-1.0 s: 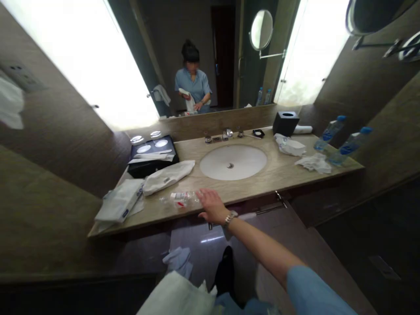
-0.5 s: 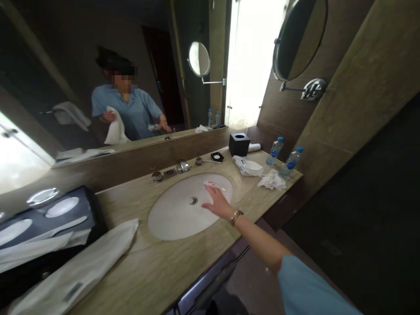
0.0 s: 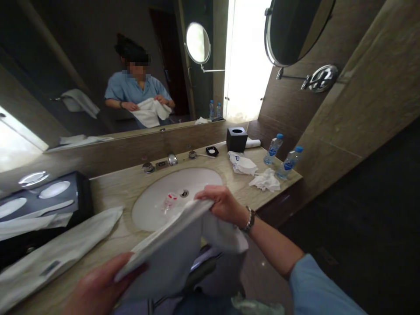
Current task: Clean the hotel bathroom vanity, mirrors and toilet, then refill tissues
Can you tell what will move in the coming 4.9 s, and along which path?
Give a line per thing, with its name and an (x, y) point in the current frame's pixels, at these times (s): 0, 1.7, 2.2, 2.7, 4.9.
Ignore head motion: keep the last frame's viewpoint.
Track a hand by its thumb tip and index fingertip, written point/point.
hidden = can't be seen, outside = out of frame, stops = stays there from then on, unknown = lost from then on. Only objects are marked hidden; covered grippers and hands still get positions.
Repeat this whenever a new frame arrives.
white bath mat with logo: (180, 249) (179, 279) (170, 253) (182, 253) outside
right hand: (201, 202)/(192, 203) (256, 165)/(258, 170) (252, 199)/(251, 199) (254, 237)/(256, 236) (227, 258)/(225, 262)

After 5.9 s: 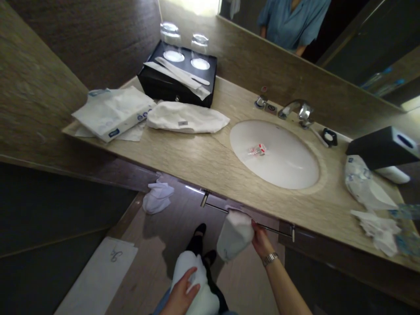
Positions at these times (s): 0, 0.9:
white hand towel: (235, 234) outside
white hand towel: (194, 282) outside
right hand: (249, 221)/(248, 226) outside/(206, 303)

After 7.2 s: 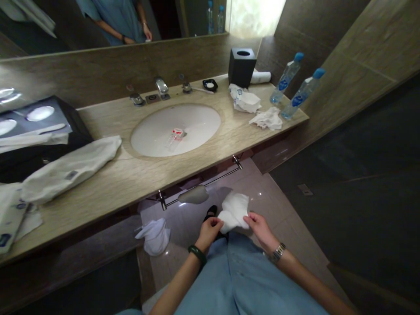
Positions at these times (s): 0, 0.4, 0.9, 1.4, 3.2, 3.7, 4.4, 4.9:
white hand towel: (234, 213) (246, 216) (247, 212) (254, 204) (218, 183) (219, 183) hidden hidden
white cleaning cloth with label: (72, 169) (72, 169) (72, 169) (72, 169) (72, 169) (72, 169) (73, 165) (2, 183)
white tissue refill pack: (12, 214) (12, 214) (12, 214) (12, 214) (12, 214) (12, 214) (12, 214) outside
bunch of long white amenity packets: (30, 142) (30, 142) (30, 142) (30, 142) (30, 142) (30, 142) (30, 142) outside
left hand: (224, 221)/(222, 223) (237, 220)/(234, 224) (246, 211)/(233, 203) (251, 206)/(244, 189) unknown
right hand: (242, 216)/(245, 223) (256, 216)/(256, 219) (259, 212)/(263, 203) (269, 209)/(266, 206) (226, 174)/(225, 176) (215, 185)/(207, 186) (101, 174)/(91, 166) (22, 153)/(8, 140)

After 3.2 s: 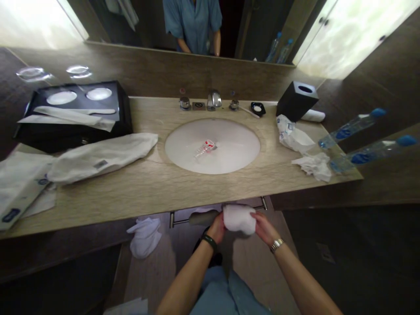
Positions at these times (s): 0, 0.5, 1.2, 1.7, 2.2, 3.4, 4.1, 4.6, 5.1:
white cleaning cloth with label: (104, 157) (104, 157) (133, 161) (126, 193) stops
white tissue refill pack: (23, 186) (23, 186) (23, 186) (1, 192) outside stops
bunch of long white amenity packets: (69, 119) (69, 119) (69, 119) (43, 120) (71, 120) (140, 139) (83, 158) (15, 194) (8, 203)
black amenity box drawer: (72, 136) (72, 136) (72, 136) (72, 136) (74, 144) (91, 162) (85, 161) stops
right hand: (252, 213)/(248, 213) (231, 215)/(222, 213) (128, 173)/(121, 162) (66, 128)/(60, 113) (93, 127)/(94, 122) (127, 138)/(133, 143) (82, 147)/(93, 157) (5, 172)/(42, 184) (36, 163)/(45, 164)

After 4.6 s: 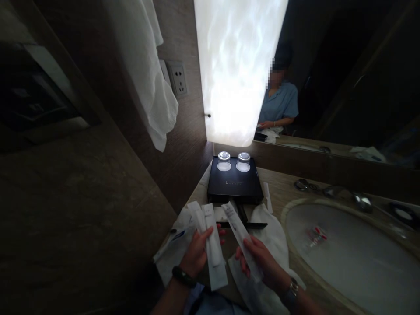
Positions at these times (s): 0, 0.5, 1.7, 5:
bunch of long white amenity packets: (223, 243) (215, 247) (220, 250) (227, 209)
left hand: (216, 228)/(214, 222) (218, 252)/(216, 245) (228, 251)/(227, 243) unknown
right hand: (244, 238)/(239, 244) (230, 219)/(232, 220) (215, 208)/(216, 214) unknown

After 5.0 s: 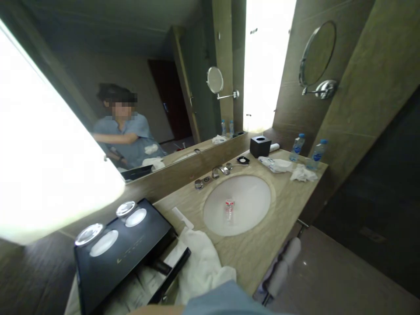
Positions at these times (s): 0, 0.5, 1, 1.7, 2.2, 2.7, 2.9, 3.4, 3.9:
silver foil sachet: hidden hidden (321, 270) (289, 253) outside (119, 265) (115, 265) stops
clear packet with round white item: hidden hidden (332, 290) (310, 271) (221, 248) (197, 254) (188, 256) (166, 262) (171, 261)
small clear amenity packet: (175, 255) hidden hidden hidden hidden hidden hidden (159, 258) outside

